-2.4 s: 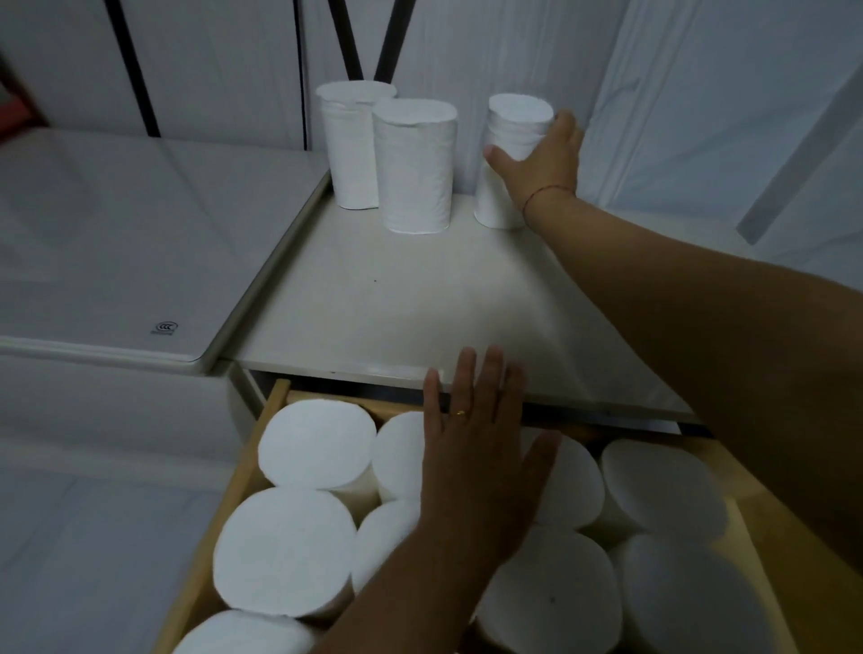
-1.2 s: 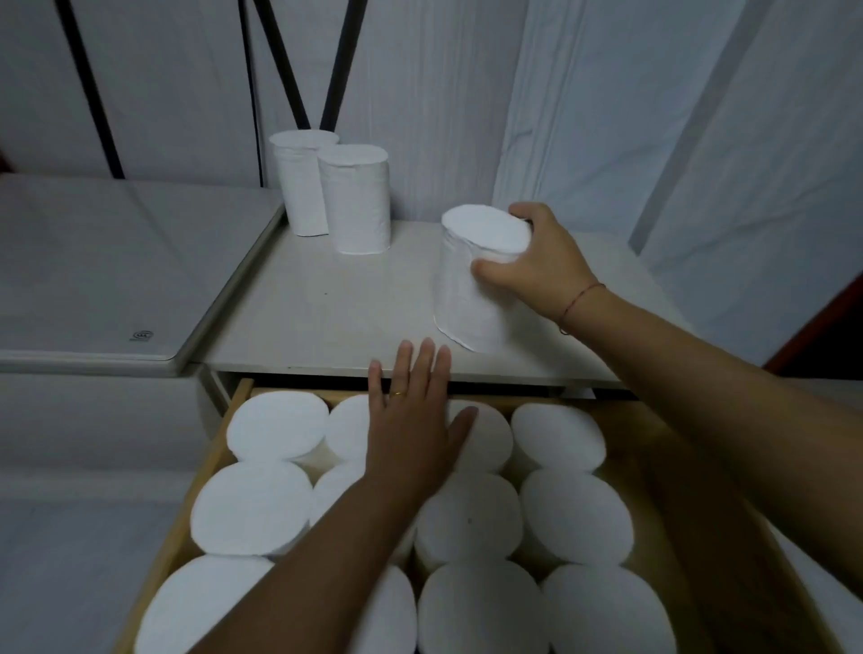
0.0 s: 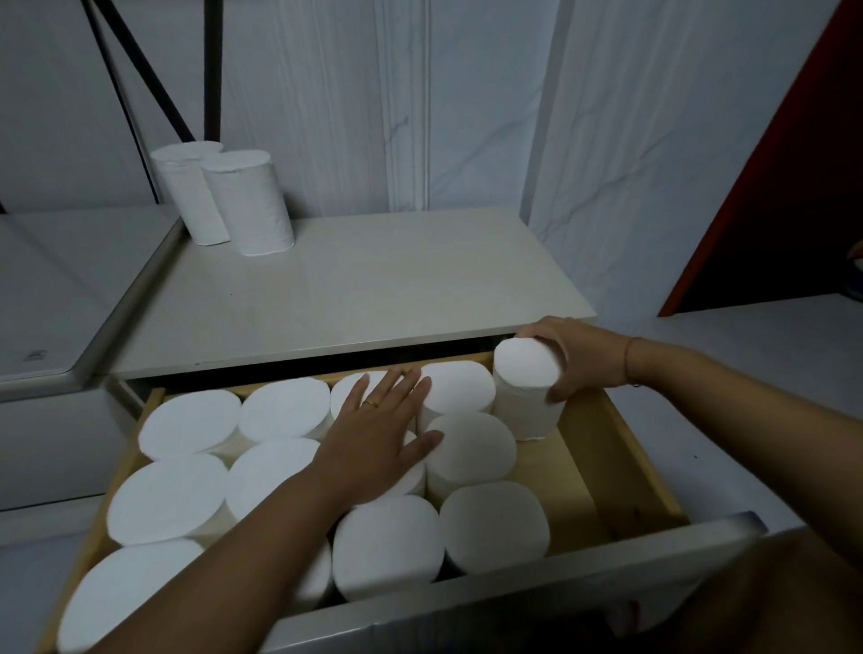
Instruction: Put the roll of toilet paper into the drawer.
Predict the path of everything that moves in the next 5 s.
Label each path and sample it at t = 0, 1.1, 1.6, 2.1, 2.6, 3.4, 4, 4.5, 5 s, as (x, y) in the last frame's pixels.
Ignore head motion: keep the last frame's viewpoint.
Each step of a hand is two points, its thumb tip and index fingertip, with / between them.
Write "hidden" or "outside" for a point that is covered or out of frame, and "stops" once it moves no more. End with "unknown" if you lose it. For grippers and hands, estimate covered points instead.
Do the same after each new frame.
white toilet paper roll: (249, 204) (249, 204) (249, 204) (249, 204) (249, 204) (242, 217) (363, 269) (541, 365) (587, 399)
left hand: (436, 428)/(428, 370) (435, 426)/(427, 370) (342, 354)/(314, 313) (314, 342)/(276, 313) (326, 341)/(273, 308) (342, 342)/(293, 307) (393, 372)/(352, 323) (457, 451)/(449, 383) (456, 450)/(449, 383)
right hand: (542, 401)/(515, 341) (491, 390)/(484, 345) (355, 285)/(376, 242) (252, 236)/(291, 187) (236, 197)/(283, 155) (213, 198)/(250, 167) (344, 259)/(365, 207) (539, 374)/(538, 295) (612, 418)/(593, 330)

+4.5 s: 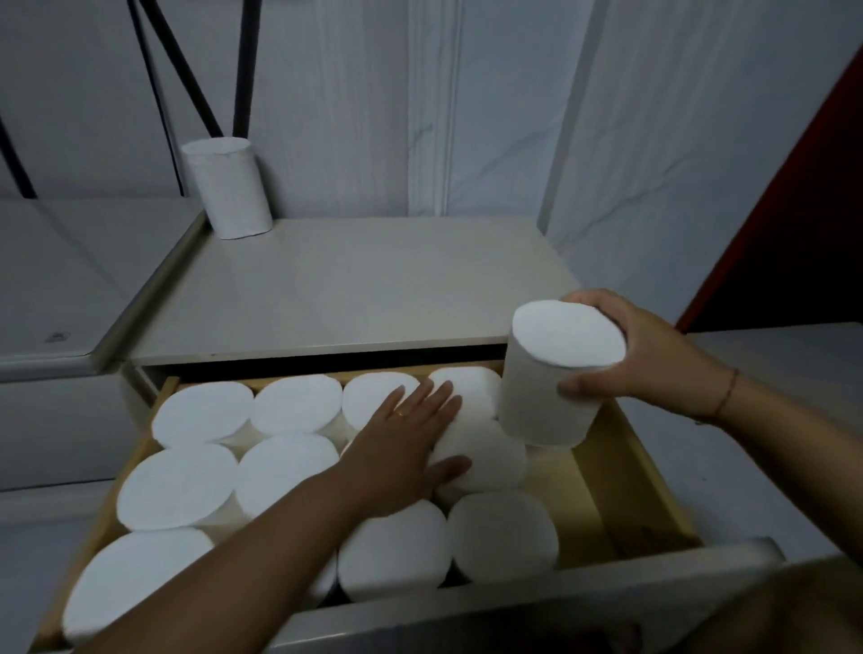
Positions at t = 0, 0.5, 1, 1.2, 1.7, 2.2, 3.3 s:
white toilet paper roll: (557, 373) (602, 410) (573, 445) (562, 452) (557, 459) (545, 454) (554, 443)
left hand: (466, 455)/(461, 388) (466, 455)/(461, 388) (466, 454)/(462, 387) (467, 454)/(461, 387) (466, 454)/(461, 387) (466, 455)/(461, 388) (317, 341)/(283, 308)
right hand: (555, 382)/(558, 303) (628, 430)/(611, 341) (589, 469)/(571, 388) (572, 475)/(557, 395) (555, 493)/(551, 406) (527, 490)/(520, 386) (279, 250)/(323, 209)

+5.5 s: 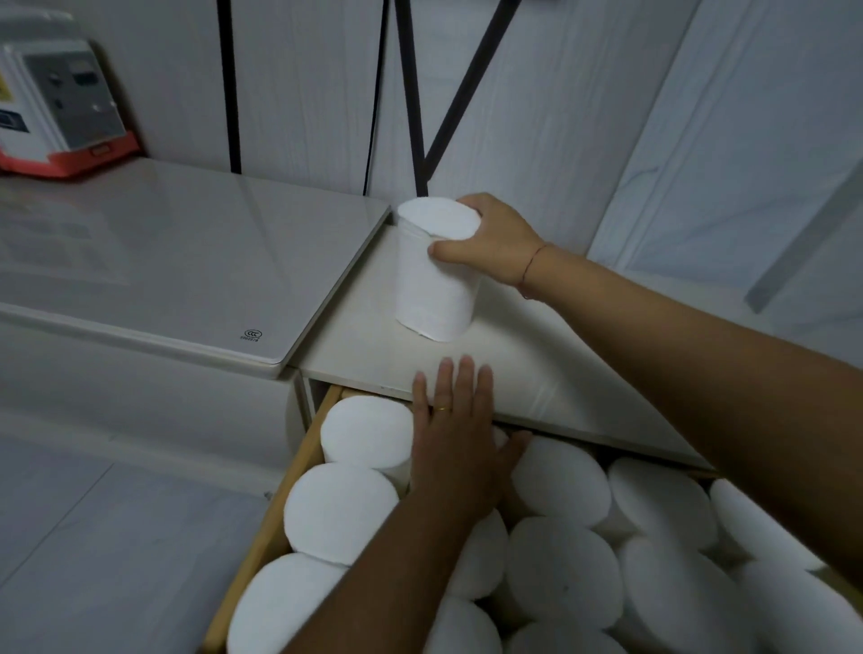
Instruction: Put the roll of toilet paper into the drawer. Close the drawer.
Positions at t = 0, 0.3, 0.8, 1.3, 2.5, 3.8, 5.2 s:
white toilet paper roll: hidden (522, 302) (742, 457) outside outside outside hidden
wooden drawer with glossy white front: (539, 587) (539, 587) (539, 587) (539, 587) (539, 587) (539, 587) (573, 571)

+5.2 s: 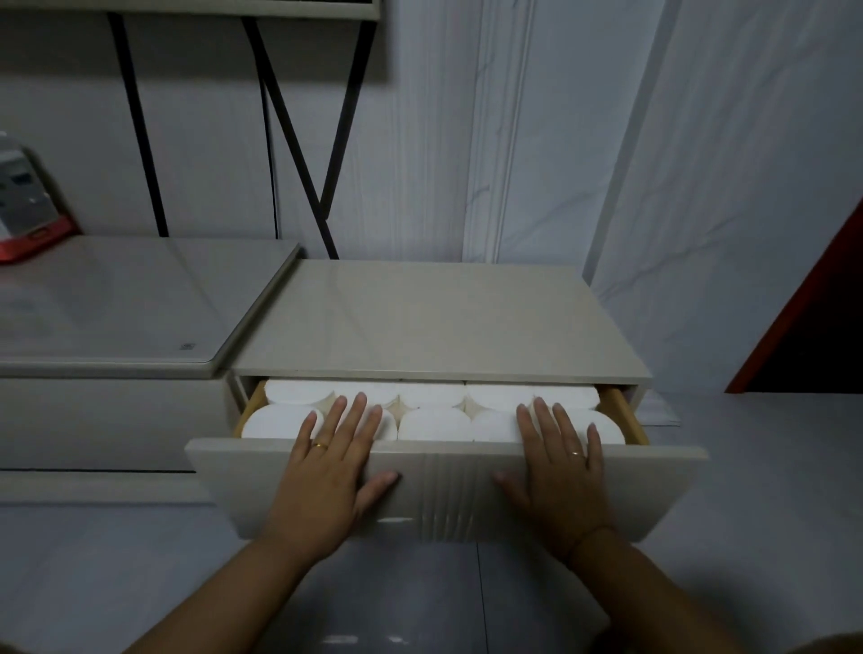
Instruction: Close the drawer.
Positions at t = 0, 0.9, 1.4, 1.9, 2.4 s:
wooden drawer with glossy white front: (445, 465) (440, 425) stops
left hand: (396, 467)/(377, 409) (400, 399)/(382, 346) (400, 397)/(385, 348) stops
right hand: (494, 466)/(520, 405) (483, 394)/(511, 346) stops

